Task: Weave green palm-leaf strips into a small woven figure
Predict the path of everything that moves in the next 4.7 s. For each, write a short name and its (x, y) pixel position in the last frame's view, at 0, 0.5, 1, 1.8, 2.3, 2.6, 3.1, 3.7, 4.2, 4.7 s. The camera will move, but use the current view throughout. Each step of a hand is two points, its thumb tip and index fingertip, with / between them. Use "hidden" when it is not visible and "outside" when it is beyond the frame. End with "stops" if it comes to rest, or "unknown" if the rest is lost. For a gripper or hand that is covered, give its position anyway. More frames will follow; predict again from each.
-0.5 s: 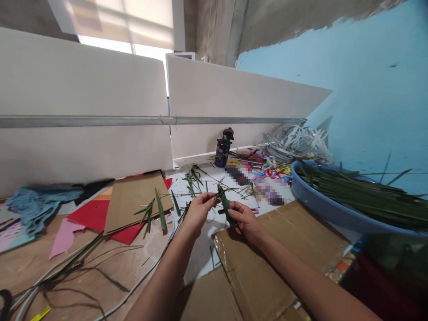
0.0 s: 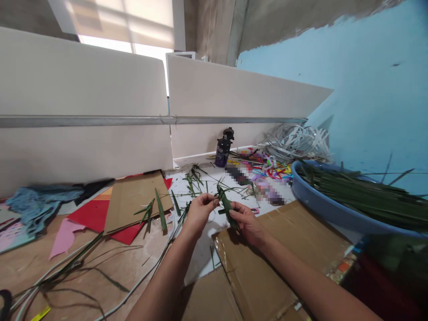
left hand: (223, 200)/(217, 203) (223, 197)/(221, 198) (224, 197)/(223, 196) (226, 200)/(221, 200) (226, 199)/(223, 197) (222, 196)/(220, 192) (224, 197)/(222, 194) (224, 196)/(221, 196) (222, 198)/(221, 198) (223, 199)/(220, 200)

